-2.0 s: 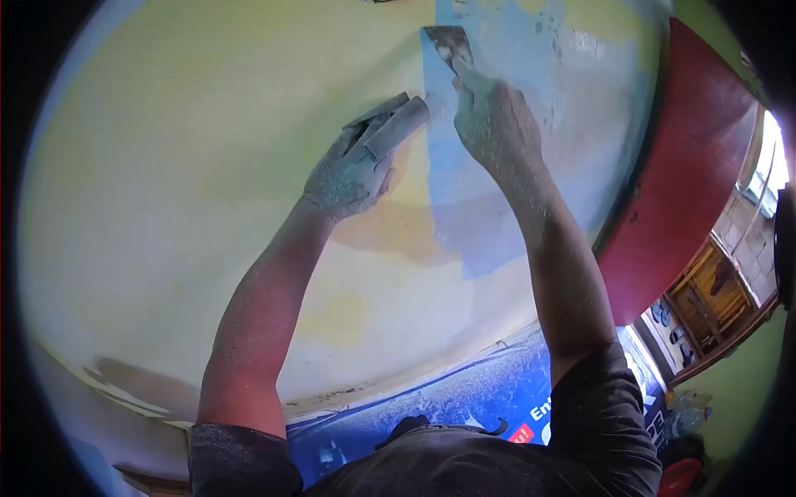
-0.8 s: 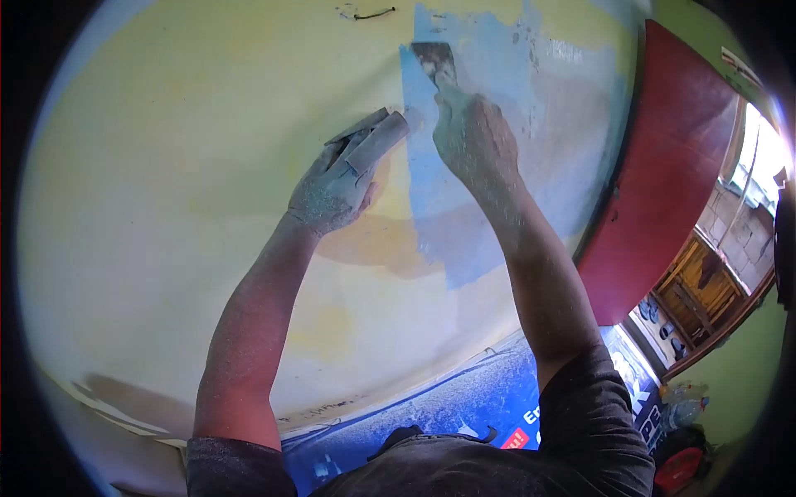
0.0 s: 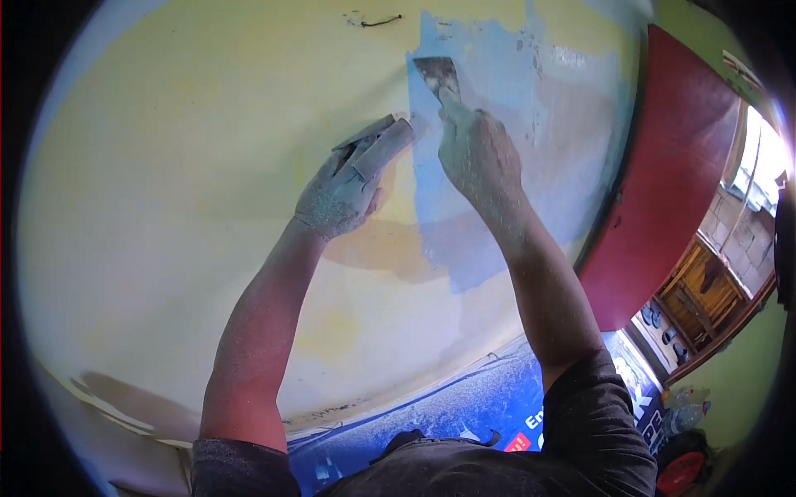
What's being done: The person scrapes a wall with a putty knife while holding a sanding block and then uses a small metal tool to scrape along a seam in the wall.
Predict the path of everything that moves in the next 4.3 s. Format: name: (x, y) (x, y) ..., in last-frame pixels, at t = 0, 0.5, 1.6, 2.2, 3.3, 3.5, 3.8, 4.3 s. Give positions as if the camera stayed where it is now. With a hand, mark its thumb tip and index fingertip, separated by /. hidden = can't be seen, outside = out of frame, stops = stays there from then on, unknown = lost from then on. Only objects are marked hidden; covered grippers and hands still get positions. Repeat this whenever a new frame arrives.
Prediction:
metal putty knife: (448, 96) (443, 87) (450, 96) (450, 95) (449, 80) (447, 83) (448, 69) outside
right hand: (452, 118)/(446, 99) (450, 116)/(445, 96) (452, 116)/(447, 97) (453, 115)/(448, 96) (452, 103)/(449, 80) (447, 111)/(446, 84) (450, 90)/(454, 77) (413, 24)/(424, 16)

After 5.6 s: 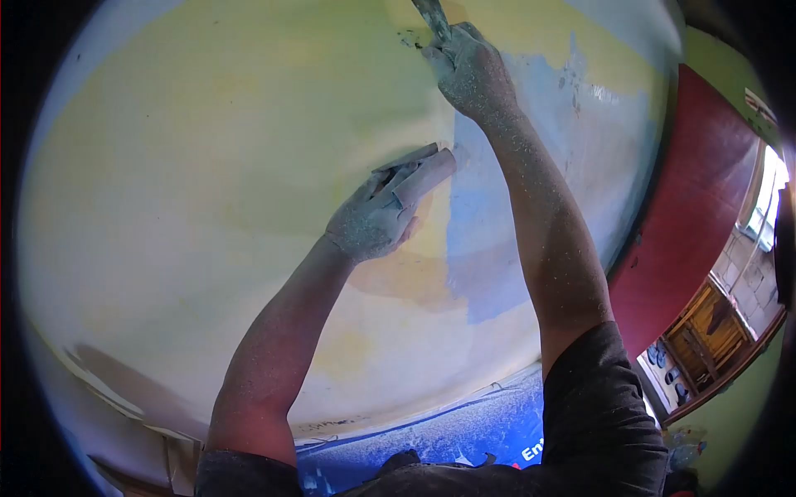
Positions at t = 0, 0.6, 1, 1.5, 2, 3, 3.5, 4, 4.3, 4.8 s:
metal putty knife: (435, 17) (434, 19) (490, 44) (511, 287) (526, 176) (495, 126) (496, 124) (493, 123) (494, 124) (495, 113)
short bent dark wire: hidden hidden (443, 69) (496, 327) hidden hidden hidden hidden hidden hidden
left hand: (413, 214)/(447, 163) (414, 209)/(439, 166) (409, 214)/(426, 176) (414, 211)/(435, 170) (409, 213)/(433, 173) (416, 213)/(444, 172) (412, 212)/(436, 173) (422, 213)/(443, 162) stops
right hand: (432, 53)/(439, 47) (428, 53)/(439, 49) (453, 82)/(458, 84) (504, 307)/(508, 304) (531, 216)/(529, 185) (504, 153)/(501, 128) (502, 148)/(496, 126) stops

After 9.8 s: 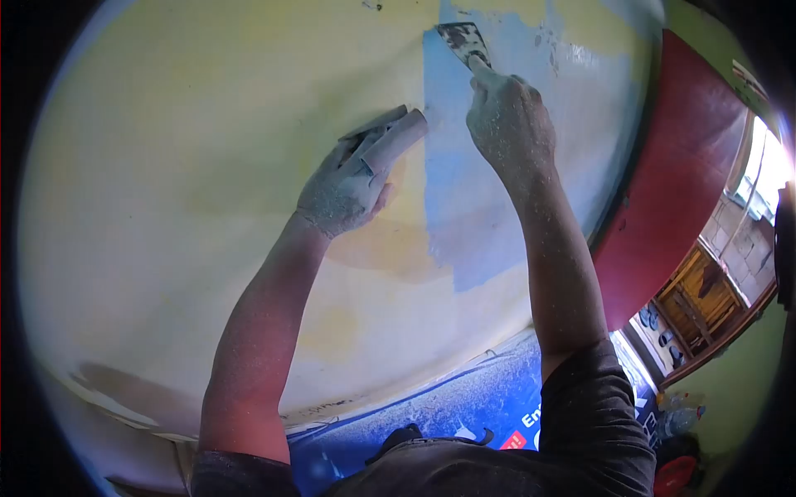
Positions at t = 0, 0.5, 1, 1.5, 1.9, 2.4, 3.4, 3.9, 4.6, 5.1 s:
metal putty knife: (478, 62) (476, 67) (478, 43) (473, 73) (469, 79) (466, 66) (473, 57) (463, 60) (465, 153) (451, 305)
left hand: (387, 181)/(412, 128) (382, 181)/(405, 132) (393, 184)/(402, 141) (386, 182)/(394, 141) (389, 180)/(396, 139) (387, 184)/(394, 139) (382, 185)/(388, 146) (384, 184)/(403, 137) (380, 184)/(390, 145) (384, 182)/(395, 147)
right hand: (485, 93)/(478, 75) (483, 89)/(476, 77) (482, 74)/(475, 55) (480, 96)/(472, 76) (476, 105)/(468, 85) (475, 97)/(466, 81) (482, 90)/(473, 77) (475, 82)/(463, 67) (461, 185)/(471, 152) (448, 323)/(455, 301)

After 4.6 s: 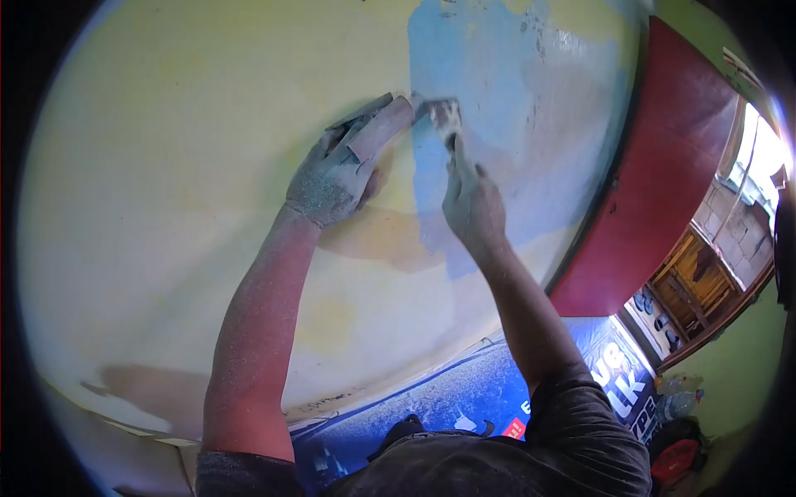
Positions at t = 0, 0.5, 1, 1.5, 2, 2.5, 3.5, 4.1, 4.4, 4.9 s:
metal putty knife: (453, 138) (445, 293) (474, 324) (495, 287) (488, 242) (478, 245) (472, 244) (491, 233) (498, 242) (484, 233)
folded sandpaper: (376, 125) (372, 126) (418, 181) (457, 280) (482, 266) (474, 256) (445, 297) (347, 269) stops
left hand: (368, 171)/(378, 132) (372, 169)/(383, 134) (424, 215)/(429, 183) (450, 297)/(458, 283) (484, 263)/(480, 264) (481, 246)/(477, 252) (449, 296)/(447, 287) (351, 284)/(349, 270) (353, 284)/(356, 271) (355, 284)/(358, 269)
right hand: (450, 169)/(459, 137) (443, 311)/(449, 289) (477, 334)/(482, 333) (507, 304)/(505, 288) (505, 249)/(495, 238) (498, 248)/(489, 238) (488, 250)/(483, 237) (511, 219)/(525, 213) (544, 210)/(530, 221) (529, 217)/(524, 220)

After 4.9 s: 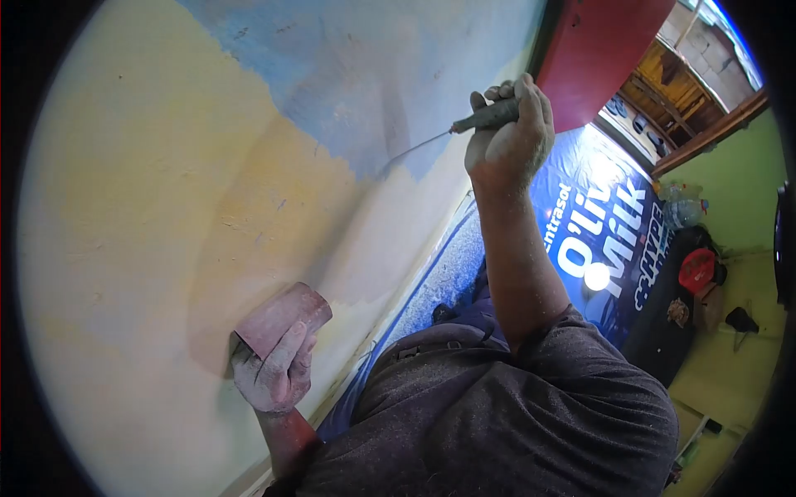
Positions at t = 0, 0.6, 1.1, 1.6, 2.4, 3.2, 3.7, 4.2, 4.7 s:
metal putty knife: (455, 128) (462, 129) (472, 109) (439, 150) (461, 140) (468, 148) (463, 152) (450, 164) (460, 152)
right hand: (527, 78)/(519, 84) (560, 80)/(530, 99) (562, 72)/(543, 85) (507, 93)/(500, 130) (535, 100)/(520, 138) (539, 112)/(523, 146) (530, 113)/(519, 148) (520, 117)/(509, 150) (517, 114)/(507, 142)

